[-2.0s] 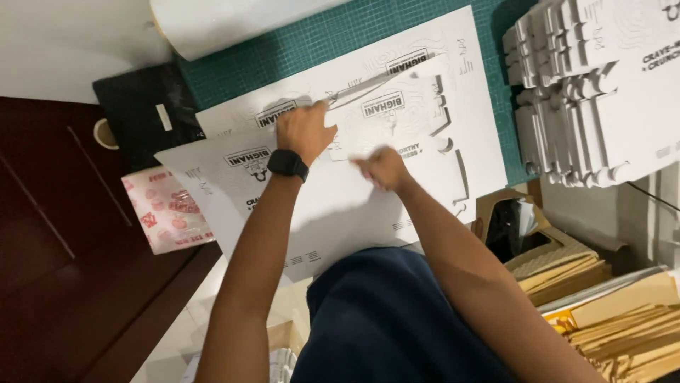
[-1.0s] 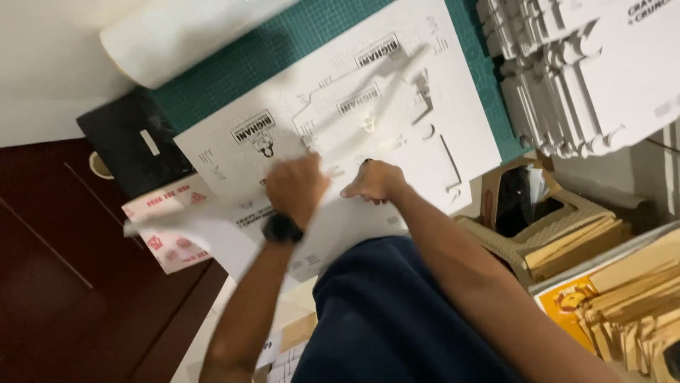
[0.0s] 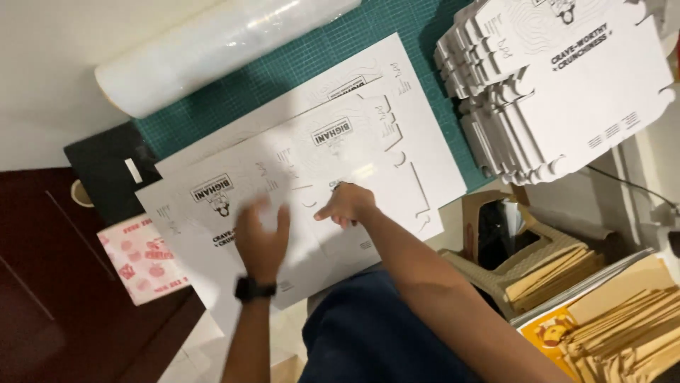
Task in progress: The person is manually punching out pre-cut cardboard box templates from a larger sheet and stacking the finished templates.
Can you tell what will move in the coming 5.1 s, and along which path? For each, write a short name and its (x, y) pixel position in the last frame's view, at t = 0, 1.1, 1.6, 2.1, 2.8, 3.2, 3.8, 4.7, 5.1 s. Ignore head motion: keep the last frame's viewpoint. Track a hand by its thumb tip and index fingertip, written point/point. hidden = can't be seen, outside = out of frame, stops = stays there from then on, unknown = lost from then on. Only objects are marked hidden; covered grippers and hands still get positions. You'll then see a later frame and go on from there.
large white printed die-cut cardboard sheet: (292, 202) (300, 233) (301, 223) (297, 225) (292, 222) (291, 227) (283, 226) (308, 216) (309, 215)
left hand: (292, 213)/(267, 200) (340, 285)/(318, 283) (331, 270)/(335, 275) (363, 254)/(356, 258) (354, 264)/(340, 285) (308, 289)/(308, 291) (303, 288)/(308, 294) (436, 253)/(426, 227) (434, 251)/(422, 232)
right hand: (314, 220)/(336, 225) (342, 244)/(350, 242) (346, 248)/(356, 252) (354, 266)/(368, 260) (349, 266)/(364, 256) (352, 267)/(364, 261) (355, 251)/(365, 245) (448, 225)/(450, 220) (445, 222)/(446, 217)

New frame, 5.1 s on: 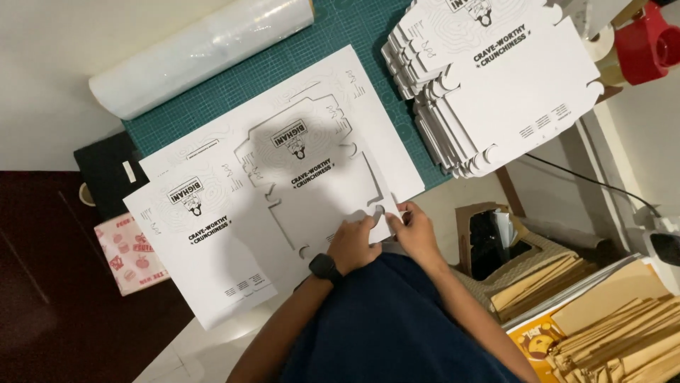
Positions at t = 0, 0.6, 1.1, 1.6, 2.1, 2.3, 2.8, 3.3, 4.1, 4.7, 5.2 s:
large white printed die-cut cardboard sheet: (262, 207) (263, 204) (264, 198) (249, 200) (197, 207) (170, 194) (250, 206) (254, 199) (261, 208) (267, 215) (286, 190)
white printed box template: (314, 181) (316, 179) (319, 173) (363, 201) (370, 177) (403, 176) (593, 41) (509, 65) stops
left hand: (382, 245)/(373, 228) (380, 243)/(369, 231) (317, 246)/(313, 232) (322, 248)/(306, 244) (260, 274)/(244, 254) (264, 270)/(251, 255) (358, 212)/(348, 198) (377, 220)/(369, 219) (342, 233)/(329, 223) (244, 308)/(247, 307) (255, 281)/(251, 281)
right hand: (388, 216)/(392, 212) (390, 217)/(385, 223) (367, 203)/(372, 203) (411, 188)/(411, 186) (408, 153)/(411, 157) (442, 158)/(436, 154) outside (580, 110)/(578, 108) (386, 190)/(372, 173) (396, 222)/(379, 181) (421, 197)/(401, 169)

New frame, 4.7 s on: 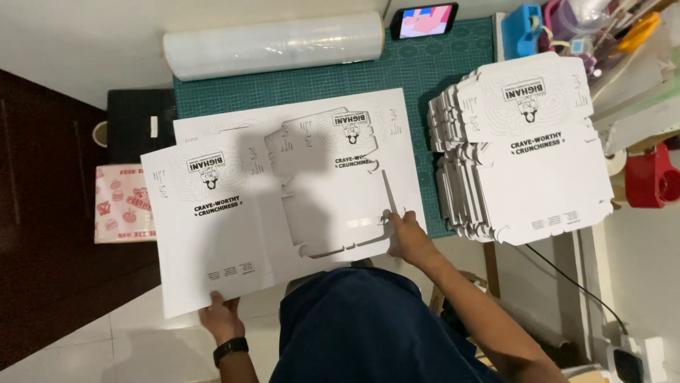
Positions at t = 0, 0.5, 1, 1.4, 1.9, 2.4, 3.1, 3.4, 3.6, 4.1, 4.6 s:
large white printed die-cut cardboard sheet: (274, 207) (300, 191) (299, 191) (301, 192) (295, 188) (297, 183) (294, 187) (289, 179) (289, 176) (302, 177) (291, 179)
left hand: (217, 290)/(220, 289) (239, 266)/(234, 266) (249, 258)/(243, 270) (249, 257)/(245, 263) (250, 258)/(245, 262) (188, 269)/(182, 263) (210, 243)/(206, 257) (205, 242)/(204, 260) (200, 246)/(199, 263) (220, 268)/(196, 291) (227, 265)/(214, 282)
right hand: (392, 256)/(388, 213) (421, 241)/(411, 209) (414, 246)/(407, 208) (276, 259)/(252, 214) (278, 261)/(244, 216) (260, 248)/(250, 217) (200, 254)/(218, 259) (200, 252)/(207, 259) (195, 253)/(207, 257) (202, 269)/(222, 270) (200, 264)/(216, 266)

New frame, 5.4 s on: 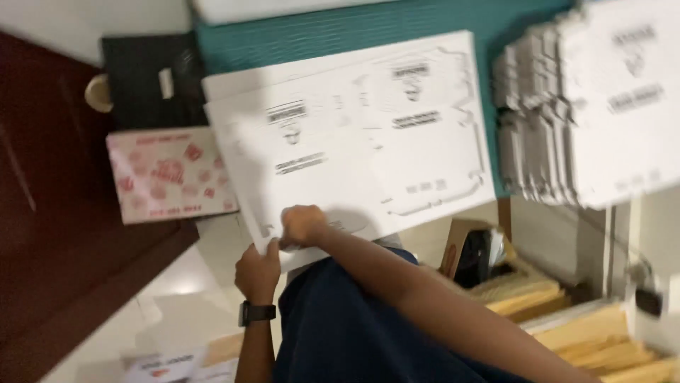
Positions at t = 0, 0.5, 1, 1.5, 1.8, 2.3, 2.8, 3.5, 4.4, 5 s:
large white printed die-cut cardboard sheet: (356, 149) (363, 150) (376, 147) (372, 151) (376, 139) (369, 147) (372, 156) (367, 145) stops
left hand: (279, 235)/(268, 243) (283, 245)/(247, 222) (369, 231)/(372, 161) (366, 226)/(369, 158) (371, 225)/(369, 158) (370, 224)/(368, 161) (351, 211)/(364, 162) (257, 179)/(244, 163) (261, 149)/(247, 150) (257, 153)/(245, 160)
right hand: (279, 238)/(293, 228) (367, 239)/(370, 251) (402, 219)/(377, 221) (399, 219)/(377, 223) (395, 213)/(372, 219) (389, 213)/(381, 218) (379, 222)/(378, 244) (394, 233)/(400, 251) (268, 153)/(287, 164) (259, 150)/(279, 160)

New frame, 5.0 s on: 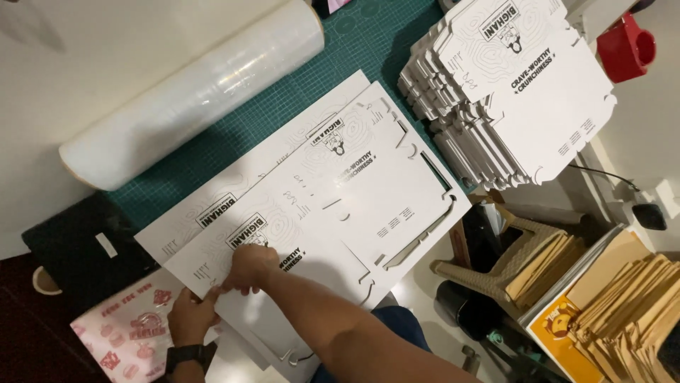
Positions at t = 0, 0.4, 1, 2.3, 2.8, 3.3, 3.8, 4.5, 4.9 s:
left hand: (218, 286)/(211, 296) (212, 282)/(207, 301) (206, 272)/(199, 292) (223, 234)/(213, 228) (219, 227)/(218, 223) (217, 243)/(204, 236) (214, 266)/(214, 277) (198, 276)/(189, 282) (207, 272)/(205, 289)
right hand: (214, 295)/(240, 290) (216, 293)/(241, 287) (208, 274)/(238, 284) (227, 233)/(239, 254) (223, 228)/(233, 251) (226, 231)/(236, 247) (217, 247)/(236, 256) (213, 279)/(231, 290) (220, 288)/(237, 289)

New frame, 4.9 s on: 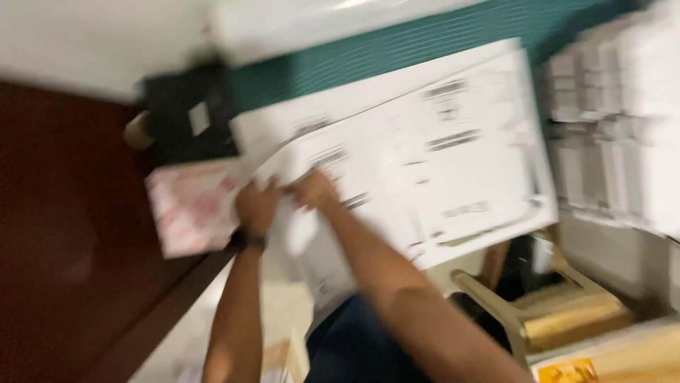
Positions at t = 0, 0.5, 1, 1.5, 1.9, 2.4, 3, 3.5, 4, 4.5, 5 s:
left hand: (276, 176)/(265, 192) (270, 183)/(257, 192) (281, 197)/(265, 209) (293, 222)/(282, 225) (282, 227)/(276, 231) (289, 224)/(282, 232) (293, 215)/(280, 223) (293, 216)/(284, 236) (300, 238)/(277, 232) (299, 241)/(282, 237) (303, 243)/(295, 236)
right hand: (285, 194)/(297, 202) (285, 188)/(296, 199) (284, 186)/(303, 206) (292, 208)/(307, 221) (300, 218)/(307, 233) (290, 231)/(305, 241) (306, 222)/(314, 227) (310, 234)/(315, 239) (307, 254)/(321, 254) (304, 251)/(319, 254) (321, 247)/(323, 249)

